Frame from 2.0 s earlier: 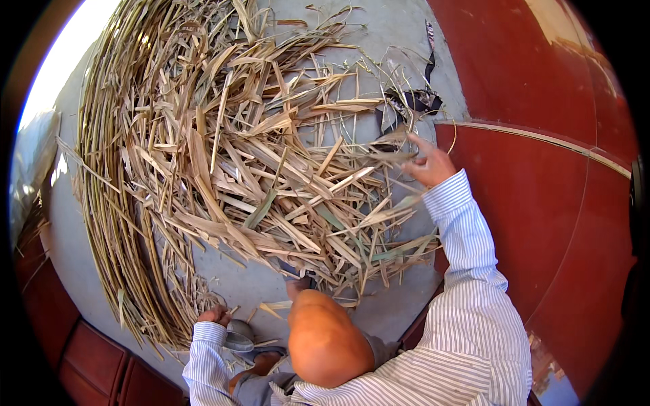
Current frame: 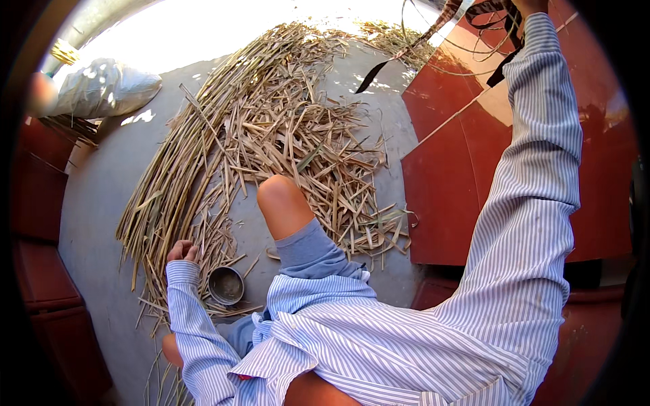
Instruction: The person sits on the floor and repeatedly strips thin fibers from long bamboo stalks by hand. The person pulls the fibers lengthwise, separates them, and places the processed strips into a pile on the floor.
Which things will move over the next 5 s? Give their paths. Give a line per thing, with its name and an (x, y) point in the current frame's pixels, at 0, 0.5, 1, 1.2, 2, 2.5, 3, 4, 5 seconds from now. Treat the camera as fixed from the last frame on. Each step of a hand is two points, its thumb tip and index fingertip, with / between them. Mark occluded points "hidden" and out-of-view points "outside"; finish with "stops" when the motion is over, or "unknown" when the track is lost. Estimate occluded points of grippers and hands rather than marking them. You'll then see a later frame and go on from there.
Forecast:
tangled bundle of dark straps and ties: (490, 25) outside (107, 259) (113, 327) outside outside hidden hidden hidden
pile of dry stripped husks: (315, 162) (315, 162) (315, 162) (315, 162) (315, 162) (315, 162) (284, 142) (309, 129) (300, 121)
left hand: (195, 249)/(191, 245) (114, 224)/(47, 194) unknown

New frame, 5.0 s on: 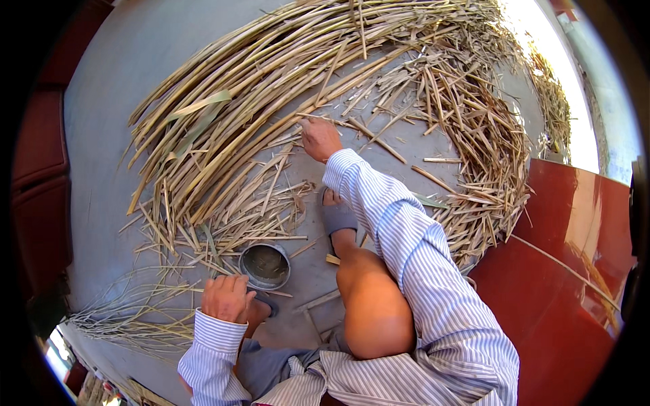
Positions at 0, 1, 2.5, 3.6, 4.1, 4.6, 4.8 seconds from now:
long bamboo stalk: (310, 110) (187, 216) (171, 192) (147, 229) (185, 185) (168, 188) (171, 177)
left hand: (252, 298)/(245, 279) (170, 274)/(140, 263) (72, 322)/(66, 316) (102, 298)/(109, 294) (78, 287)/(67, 282) (123, 285)/(114, 283) (114, 291)/(105, 291)
right hand: (306, 138)/(302, 124) (246, 173)/(235, 156) (186, 144)/(199, 155) (205, 134)/(207, 145) (193, 158)/(190, 166) (300, 73)/(288, 77) (312, 73)/(306, 75)

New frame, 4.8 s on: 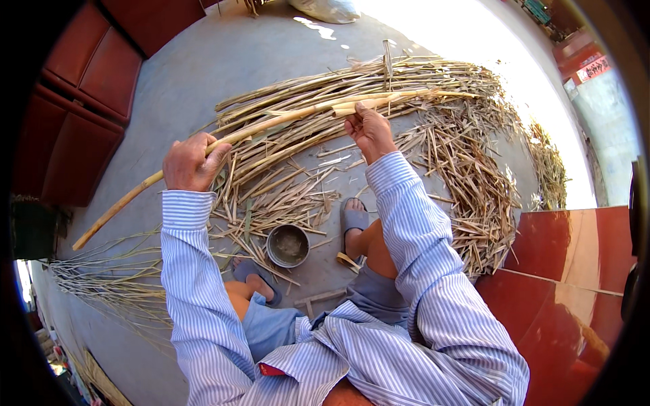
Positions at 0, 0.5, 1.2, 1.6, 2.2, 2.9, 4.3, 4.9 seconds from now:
long bamboo stalk: (295, 115) (298, 119) (272, 153) (255, 141) (246, 138) (271, 132) (282, 126) (276, 126)
left hand: (227, 147)/(212, 149) (189, 174)/(176, 172) (241, 168)/(227, 164) (214, 165)/(200, 157) (190, 127)/(181, 129) (217, 159)/(203, 159) (192, 174)/(183, 176) (240, 148)/(235, 154)
right hand: (363, 102)/(360, 103) (373, 97)/(368, 100) (353, 106)/(349, 109) (359, 99)/(350, 102) (334, 104)/(326, 111) (364, 96)/(358, 102) (392, 93)/(384, 85) (369, 77)/(360, 73)

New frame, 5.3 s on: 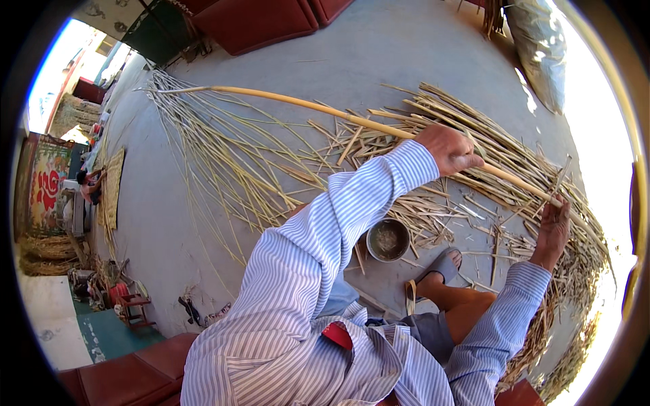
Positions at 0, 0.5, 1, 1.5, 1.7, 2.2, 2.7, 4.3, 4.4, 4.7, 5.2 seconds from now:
long bamboo stalk: (406, 135) (412, 143) (508, 172) (502, 172) (489, 169) (476, 149) (483, 154) (497, 159) (497, 160) (505, 167) (500, 161)
long dry leaf sheath: hidden hidden hidden (576, 197) (558, 188) (535, 171) (553, 192) hidden hidden hidden hidden
left hand: (483, 167)/(460, 158) (479, 174)/(452, 166) (437, 161)/(408, 165) (412, 169)/(385, 161) (394, 163)/(371, 157) (428, 148)/(424, 142) (431, 158)/(426, 152) (412, 119)/(406, 120) (408, 114)/(402, 115) (456, 146)/(448, 132) (418, 146)/(410, 139)
right hand: (569, 207)/(563, 197) (554, 200)/(549, 194) (551, 178)/(543, 167) (540, 165)/(530, 166) (548, 172)/(537, 172) (546, 169)/(536, 165) (563, 191)/(555, 184) (529, 160)/(520, 159) (528, 160)/(519, 159) (497, 157)/(487, 153) (553, 181)/(543, 173)

